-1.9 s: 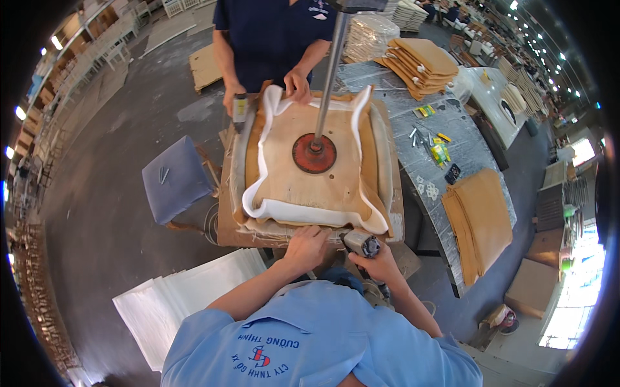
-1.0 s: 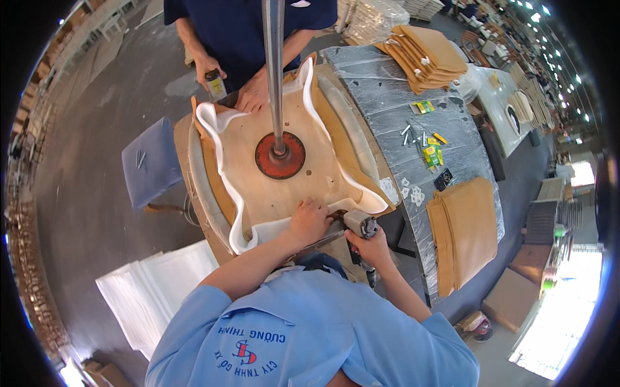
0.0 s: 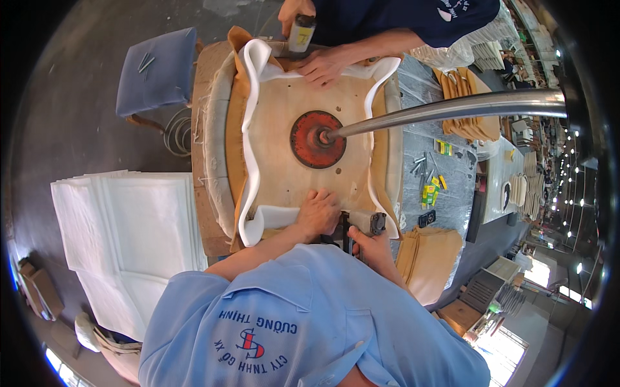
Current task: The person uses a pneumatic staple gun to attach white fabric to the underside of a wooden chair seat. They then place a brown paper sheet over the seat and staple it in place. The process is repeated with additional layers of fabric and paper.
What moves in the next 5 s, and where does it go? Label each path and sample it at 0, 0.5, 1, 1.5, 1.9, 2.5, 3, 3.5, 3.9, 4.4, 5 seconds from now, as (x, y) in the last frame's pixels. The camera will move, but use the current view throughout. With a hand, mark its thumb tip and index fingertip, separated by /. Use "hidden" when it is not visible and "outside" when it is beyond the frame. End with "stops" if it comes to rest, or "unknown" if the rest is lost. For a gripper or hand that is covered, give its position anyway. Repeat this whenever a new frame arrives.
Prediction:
grey pneumatic staple gun: (364, 226) (362, 225) (361, 224) (357, 229) (334, 240) (318, 236) (317, 227) (357, 250) (366, 232) (363, 224) (356, 224)
left hand: (338, 216)/(334, 215) (336, 219)/(333, 217) (287, 227)/(283, 220) (285, 227)/(280, 222) (291, 218)/(284, 218) (294, 220)/(291, 219) (294, 216)/(291, 214) (332, 219)/(327, 209) (338, 213)/(337, 207) (339, 212)/(340, 207) (329, 219)/(327, 211)
right hand: (350, 227)/(352, 229) (347, 226)/(351, 231) (342, 222)/(349, 226) (339, 225)/(346, 228) (317, 240)/(322, 239) (299, 230)/(301, 240) (296, 223)/(309, 216) (344, 244)/(345, 245) (349, 226)/(351, 229) (346, 219)/(352, 221) (340, 220)/(347, 220)

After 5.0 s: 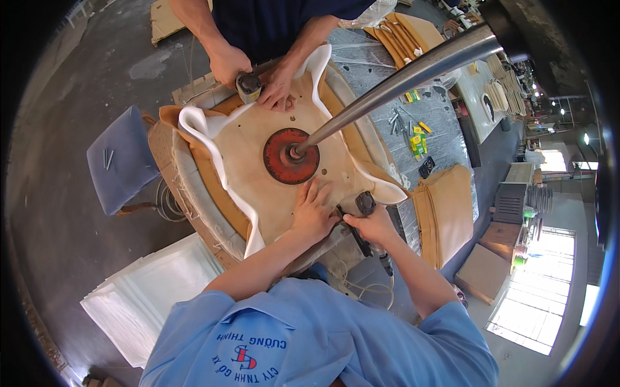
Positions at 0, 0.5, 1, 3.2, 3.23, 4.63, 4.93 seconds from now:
grey pneumatic staple gun: (360, 212) (360, 218) (360, 212) (347, 225) (346, 224) (385, 244) (397, 227)
left hand: (335, 218)/(330, 212) (335, 216)/(330, 213) (330, 218)/(324, 213) (317, 217)/(316, 213) (317, 216)/(316, 212) (318, 259)/(323, 229) (311, 256)/(314, 229)
right hand: (345, 216)/(351, 212) (345, 225)/(349, 223) (344, 217)/(348, 214) (333, 234)/(340, 233) (332, 232)/(341, 232) (371, 245)/(373, 239) (385, 225)/(388, 225)

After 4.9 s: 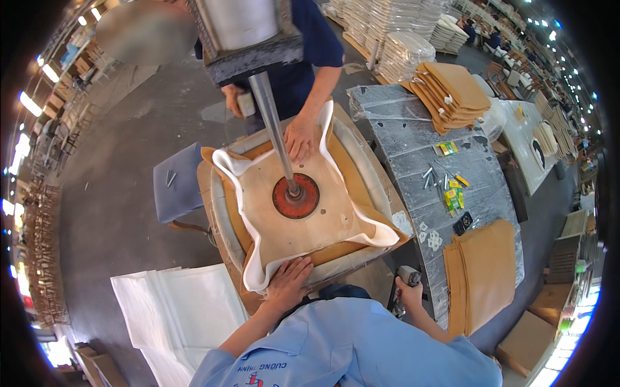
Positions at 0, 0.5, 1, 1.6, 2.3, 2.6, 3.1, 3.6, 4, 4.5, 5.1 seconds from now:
grey pneumatic staple gun: (407, 281) (419, 280) (411, 289) (441, 276) (442, 240) (433, 230) (437, 234) stops
brown cover sheet: (485, 273) (485, 273) (485, 273) (485, 273) (485, 273) (485, 273) (485, 273) (488, 266) (488, 264) (493, 263) (509, 257)
padded square seat mould on wooden board: (300, 211) (300, 211) (300, 211) (300, 211) (300, 211) (300, 211) (300, 211) (300, 211) (300, 211) (300, 211) (308, 223)
left hand: (306, 288)/(312, 264) (299, 288)/(308, 265) (316, 280)/(327, 266) (346, 278)/(355, 265) (357, 296)/(352, 275) (358, 292)/(349, 272) (362, 285)/(351, 265) (364, 283)/(354, 259) (364, 282)/(356, 261) (393, 258)/(393, 245) (394, 256)/(395, 248)
right hand: (395, 278)/(399, 279) (409, 273)/(412, 274) (403, 282)/(407, 283) (441, 269)/(440, 269) (439, 236)/(438, 235) (431, 227)/(429, 226) (442, 241)/(442, 242) (464, 248)/(463, 243) (467, 247)/(468, 250) (490, 264)/(487, 266) (518, 250)/(516, 251)

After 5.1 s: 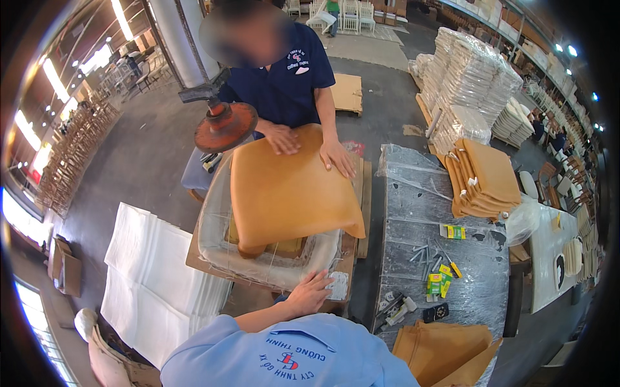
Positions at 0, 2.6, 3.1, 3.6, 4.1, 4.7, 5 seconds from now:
brown cover sheet: (467, 366) hidden hidden (347, 250) (267, 207) (240, 77) (303, 109)
padded square seat mould on wooden board: (274, 235) (274, 211) (281, 211) (304, 303) stops
left hand: (326, 298)/(332, 292) (240, 280)/(238, 259) (229, 273)/(233, 256) (252, 253)/(268, 265) (198, 158)/(205, 160) (179, 53)/(187, 56) (180, 93)/(189, 97)

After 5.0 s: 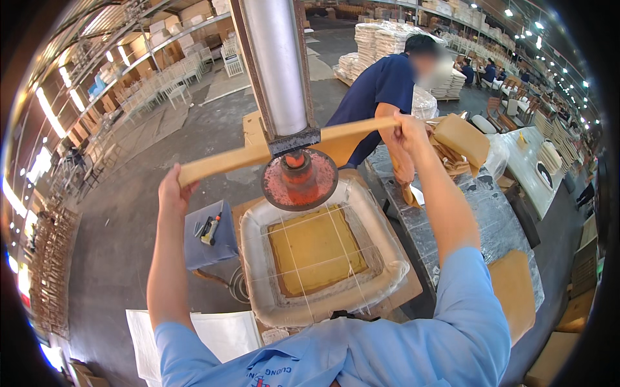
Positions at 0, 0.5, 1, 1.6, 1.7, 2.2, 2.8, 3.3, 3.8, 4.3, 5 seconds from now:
brown cover sheet: (329, 140) (318, 245) (323, 260) (322, 261) (321, 260) (325, 260) (329, 253) (357, 268) stops
left hand: (179, 162)/(188, 164) (238, 286)/(243, 285) (247, 316)/(252, 317) (251, 320)/(256, 321) (252, 319)/(257, 320) (252, 317)/(257, 317) (321, 309)/(320, 292) (339, 318)/(343, 300) (333, 317)/(341, 300) stops
right hand: (396, 108)/(397, 117) (411, 236)/(409, 242) (418, 266)/(416, 271) (415, 270)/(413, 276) (415, 270)/(412, 275) (411, 271)/(410, 277) (412, 265)/(417, 260) (355, 309)/(357, 295) stops

